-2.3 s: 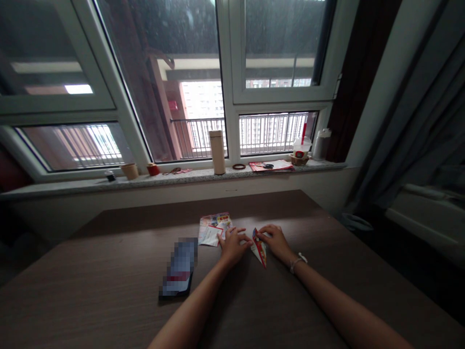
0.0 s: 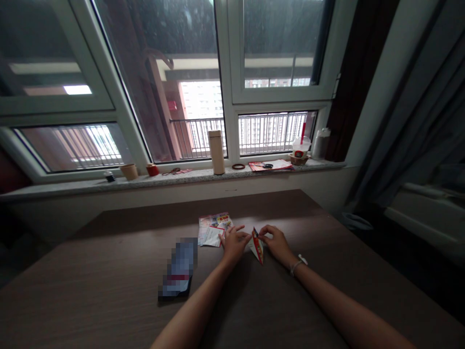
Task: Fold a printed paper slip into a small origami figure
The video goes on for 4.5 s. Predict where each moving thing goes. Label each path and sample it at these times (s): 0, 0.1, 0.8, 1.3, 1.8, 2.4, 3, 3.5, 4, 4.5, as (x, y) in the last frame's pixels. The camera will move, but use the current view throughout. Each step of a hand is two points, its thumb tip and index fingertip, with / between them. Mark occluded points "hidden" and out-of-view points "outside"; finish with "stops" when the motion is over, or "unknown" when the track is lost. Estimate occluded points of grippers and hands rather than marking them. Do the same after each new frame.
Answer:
right hand: (260, 234)/(259, 236) (261, 233)/(259, 235) (258, 237)/(256, 238) (257, 238)/(255, 238) (257, 238)/(256, 240) (260, 239)/(258, 239) (260, 236)/(260, 239) (260, 238)/(260, 241) (259, 236)/(258, 226) (261, 235)/(259, 232)

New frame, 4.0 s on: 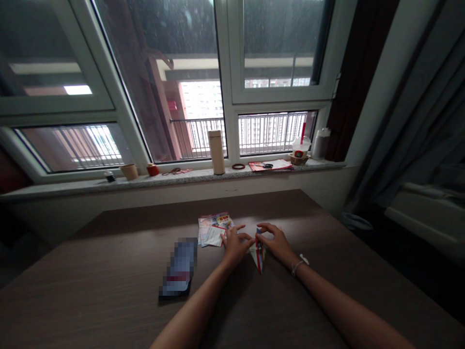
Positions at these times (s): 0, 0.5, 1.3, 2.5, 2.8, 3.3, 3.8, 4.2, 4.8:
folded printed origami paper: (259, 251) (259, 253) (259, 251) (258, 254) (257, 256) (257, 257) (255, 260) (255, 260) (252, 255)
right hand: (260, 235)/(258, 226) (261, 235)/(259, 232) (259, 233)/(257, 231) (257, 237)/(255, 235) (257, 237)/(255, 235) (257, 237)/(255, 236) (258, 237)/(256, 236) (259, 239)/(257, 239) (256, 241)/(254, 242)

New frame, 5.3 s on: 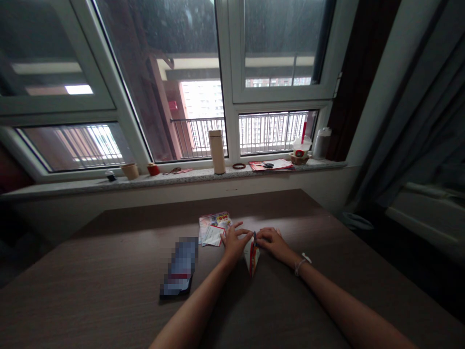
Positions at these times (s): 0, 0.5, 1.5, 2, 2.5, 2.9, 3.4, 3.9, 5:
left hand: (250, 233)/(251, 235) (249, 234)/(250, 235) (249, 235)/(249, 237) (250, 243)/(249, 237) (253, 251)/(253, 244) (252, 249)/(252, 239) (253, 249)/(254, 241) (253, 249)/(252, 238) (251, 246)/(251, 234)

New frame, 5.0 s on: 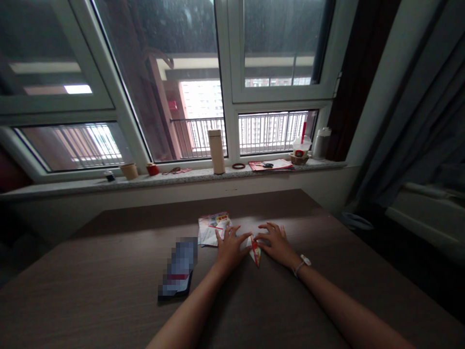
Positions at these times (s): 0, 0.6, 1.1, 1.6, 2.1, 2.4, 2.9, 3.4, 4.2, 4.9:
folded printed origami paper: (255, 250) (253, 248) (253, 248) (253, 248) (253, 248) (253, 247) (254, 249) (254, 247) (255, 236) (253, 240)
left hand: (250, 247)/(251, 234) (249, 247)/(249, 241) (257, 262)/(250, 240) (254, 264)/(250, 239) (252, 258)/(249, 239) (252, 258)/(248, 240) (247, 245)/(246, 234) (245, 245)/(244, 241) (244, 239)/(243, 228) (243, 240)/(244, 239)
right hand: (258, 243)/(255, 240) (256, 250)/(253, 242) (257, 259)/(253, 241) (258, 265)/(253, 241) (258, 266)/(253, 239) (258, 253)/(255, 234) (260, 252)/(255, 243) (260, 247)/(258, 244) (264, 235)/(268, 238) (261, 243)/(261, 245)

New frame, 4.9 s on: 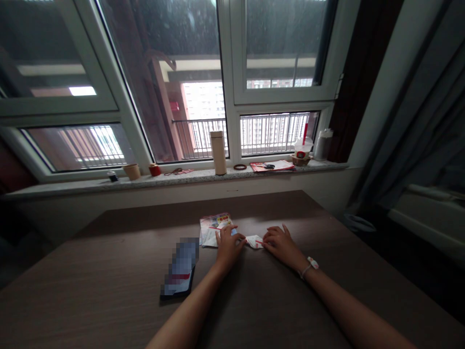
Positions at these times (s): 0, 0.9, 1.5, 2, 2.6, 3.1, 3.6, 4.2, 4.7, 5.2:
left hand: (244, 241)/(245, 240) (250, 245)/(250, 238) (252, 247)/(252, 241) (251, 246)/(252, 241) (250, 248)/(250, 243) (250, 248)/(250, 243) (250, 249)/(250, 243) (251, 250)/(250, 244) (252, 251)/(250, 243) (252, 246)/(250, 244)

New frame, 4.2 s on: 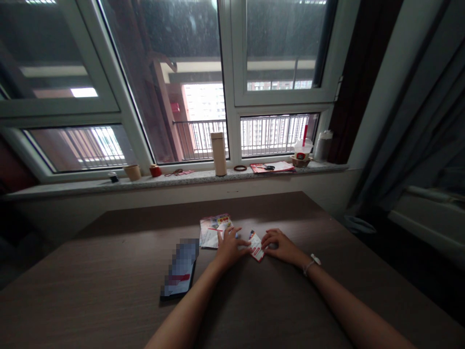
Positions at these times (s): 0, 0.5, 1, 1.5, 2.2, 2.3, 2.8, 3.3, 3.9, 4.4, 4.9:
left hand: (251, 251)/(249, 245) (251, 253)/(249, 245) (252, 248)/(250, 245) (251, 250)/(250, 247) (249, 250)/(250, 246) (249, 248)/(250, 246) (250, 240)/(250, 242) stops
right hand: (264, 251)/(262, 250) (263, 251)/(263, 252) (262, 250)/(263, 251) (263, 241)/(262, 244) (262, 246)/(260, 246) (262, 244)/(260, 245) (260, 239)/(258, 240) stops

